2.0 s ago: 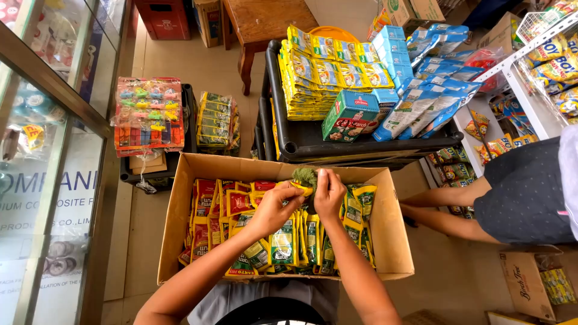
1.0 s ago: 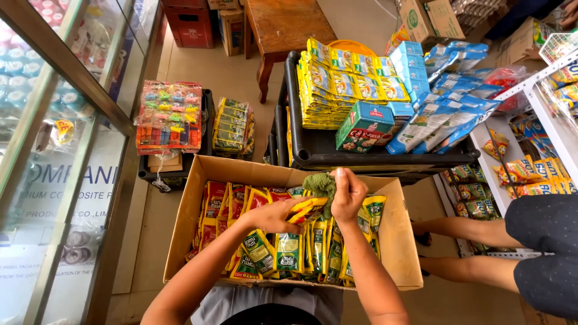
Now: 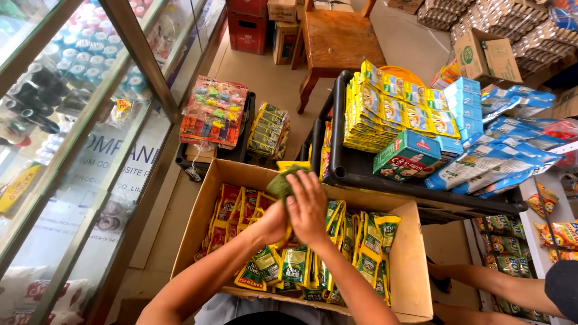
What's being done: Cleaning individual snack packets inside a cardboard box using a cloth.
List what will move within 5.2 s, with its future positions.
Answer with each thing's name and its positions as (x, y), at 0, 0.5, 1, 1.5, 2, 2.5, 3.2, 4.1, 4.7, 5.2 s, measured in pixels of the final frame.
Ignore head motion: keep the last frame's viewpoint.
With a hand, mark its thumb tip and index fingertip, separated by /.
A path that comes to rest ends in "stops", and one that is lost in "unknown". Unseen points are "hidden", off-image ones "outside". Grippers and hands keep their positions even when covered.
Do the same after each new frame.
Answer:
green cloth: (284, 183) (300, 186) (310, 190) (326, 190) (323, 193) (309, 196) (313, 187) (340, 198) (338, 212) (365, 191)
red and yellow packet: (290, 174) (296, 178) (302, 183) (314, 191) (316, 186) (309, 179) (313, 173) (320, 224) (320, 230) (327, 216)
left hand: (300, 180)/(303, 188) (309, 183)/(326, 199) (307, 179)/(315, 193) (318, 194)/(318, 204) (320, 194)/(328, 212) (302, 180)/(307, 184) (311, 180)/(316, 187) (317, 217)/(325, 220) (312, 253)/(322, 226) (329, 231)/(306, 249)
right hand: (289, 195)/(287, 173) (299, 206)/(299, 186) (308, 198)/(308, 188) (329, 195)/(332, 187) (324, 196)/(328, 186) (305, 205)/(307, 192) (302, 205)/(305, 188) (349, 189)/(341, 189) (329, 209)/(334, 214) (365, 189)/(371, 186)

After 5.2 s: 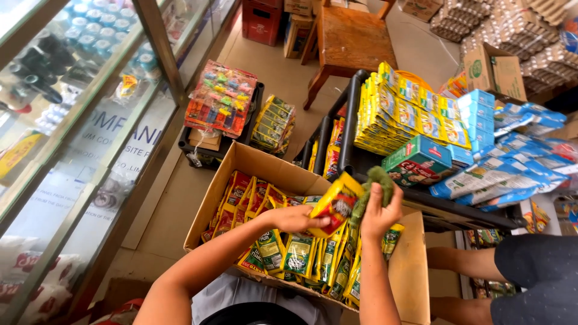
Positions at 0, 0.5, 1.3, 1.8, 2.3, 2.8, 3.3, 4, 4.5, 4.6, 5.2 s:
green cloth: (375, 185) (316, 184) (310, 193) (312, 192) (313, 192) (312, 194) (305, 198) (322, 188) (319, 189) (309, 199) (327, 193)
red and yellow packet: (335, 205) (292, 183) (291, 185) (291, 184) (293, 183) (297, 185) (304, 181) (300, 196) (300, 196) (298, 195) (307, 181)
left hand: (336, 220)/(311, 235) (308, 162)/(322, 186) (301, 166)/(317, 185) (303, 163)/(324, 184) (304, 161)/(324, 183) (302, 165)/(325, 185) (302, 168)/(320, 193) (317, 166)/(320, 188) (314, 161)/(317, 183) (305, 170)/(322, 192) (317, 163)/(327, 183)
right hand: (375, 183)/(381, 181) (321, 190)/(323, 172) (314, 194)/(313, 181) (317, 191)/(317, 181) (317, 193)/(317, 181) (316, 194)/(315, 185) (306, 201)/(307, 189) (325, 193)/(325, 184) (324, 194)/(322, 185) (314, 200)/(313, 190) (323, 198)/(334, 181)

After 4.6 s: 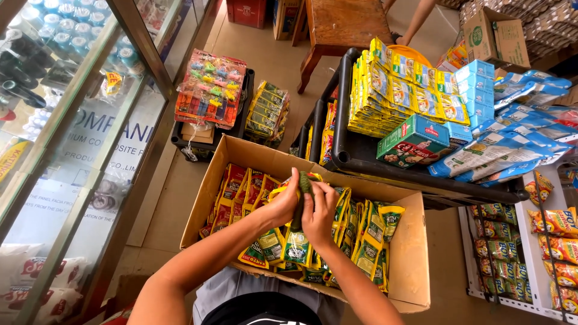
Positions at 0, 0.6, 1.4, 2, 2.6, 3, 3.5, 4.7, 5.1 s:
green cloth: (303, 190) (321, 183) (319, 188) (315, 204) (313, 215) (307, 222) (308, 227) (328, 226) (329, 227)
red and yellow packet: (291, 187) (298, 172) (297, 166) (297, 174) (294, 201) (288, 205) (292, 207) (315, 197) (315, 189)
left hand: (295, 161)/(316, 182) (306, 153)/(319, 172) (316, 170)/(323, 173) (313, 177)/(320, 185) (311, 305)/(308, 286) (310, 302)/(306, 300) (319, 305)/(306, 297) (309, 197)/(307, 196) (312, 194)/(310, 193)
right hand: (308, 191)/(306, 180) (317, 188)/(327, 170) (311, 188)/(316, 181) (314, 193)/(315, 185) (310, 198)/(311, 198) (304, 208)/(300, 199) (304, 213)/(303, 205) (328, 210)/(331, 207) (332, 208)/(328, 205)

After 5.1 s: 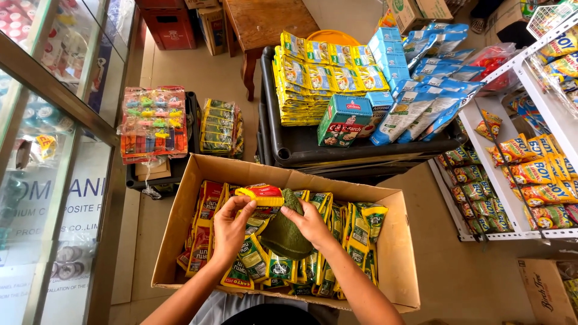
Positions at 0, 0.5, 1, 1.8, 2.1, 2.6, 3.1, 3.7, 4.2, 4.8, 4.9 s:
green cloth: (285, 228) (287, 229) (300, 219) (298, 230) (298, 231) (298, 230) (297, 212) (273, 211) (276, 221) (277, 214) (286, 206)
red and yellow packet: (261, 196) (260, 199) (284, 193) (276, 222) (277, 225) (277, 226) (265, 213) (256, 207) (262, 195) (262, 206) (263, 208)
left hand: (258, 202)/(257, 202) (259, 204)/(256, 202) (278, 216)/(269, 189) (284, 236)/(284, 193) (284, 234)/(292, 202) (287, 241)/(291, 205) (251, 199)/(273, 187) (229, 194)/(252, 180) (244, 181)/(274, 194) (236, 186)/(273, 189) (238, 194)/(266, 184)
right hand: (282, 209)/(280, 206) (283, 207)/(285, 203) (301, 200)/(307, 190) (292, 224)/(298, 212) (292, 224)/(296, 212) (293, 224)/(297, 212) (309, 193)/(312, 175) (270, 211)/(274, 186) (286, 188)/(290, 164) (279, 207)/(287, 174) (283, 199)/(295, 167)

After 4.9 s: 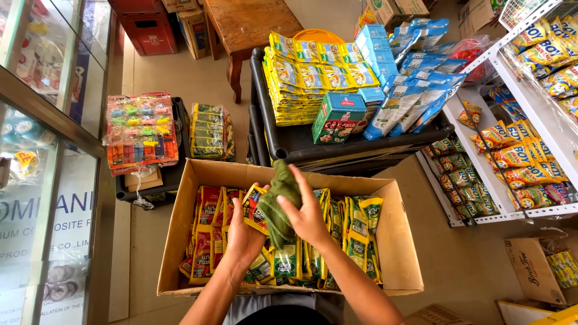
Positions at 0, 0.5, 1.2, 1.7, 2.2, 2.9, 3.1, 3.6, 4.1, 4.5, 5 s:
green cloth: (279, 203) (256, 210) (263, 208) (266, 211) (263, 204) (267, 208) (261, 212) (265, 211) (271, 208) (264, 214) (265, 210)
red and yellow packet: (256, 208) (243, 197) (252, 193) (258, 193) (258, 194) (258, 195) (251, 197) (255, 196) (260, 202) (251, 199) (256, 193)
left hand: (230, 195)/(257, 183) (241, 188)/(271, 197) (244, 201)/(267, 196) (245, 202)/(269, 197) (245, 201)/(273, 201) (248, 186)/(267, 184) (234, 185)/(257, 187) (241, 185)/(263, 192) (257, 192)/(280, 207) (228, 175)/(260, 181) (242, 190)/(268, 196)
right hand: (276, 197)/(286, 163) (256, 205)/(247, 188) (259, 206)/(262, 194) (262, 209)/(265, 200) (259, 211)/(257, 196) (260, 201)/(265, 198) (254, 211)/(259, 209) (259, 203)/(262, 198) (264, 199)/(267, 195) (257, 206)/(261, 204) (259, 203)/(262, 200)

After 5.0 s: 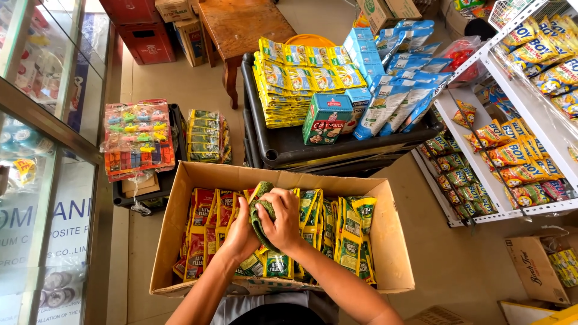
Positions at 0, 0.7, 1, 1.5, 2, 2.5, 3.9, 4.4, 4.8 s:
left hand: (238, 192)/(266, 197) (246, 192)/(268, 188) (219, 194)/(241, 177) (246, 190)/(268, 185) (252, 205)/(268, 207) (220, 180)/(253, 180) (229, 182)/(249, 179) (258, 189)/(280, 204) (223, 171)/(257, 181)
right hand: (255, 204)/(259, 201) (258, 204)/(261, 200) (257, 208)/(259, 203) (261, 203)/(264, 199) (265, 203)/(266, 199) (257, 205)/(260, 202) (255, 205)/(259, 200) (265, 193)/(267, 191) (255, 208)/(258, 204)

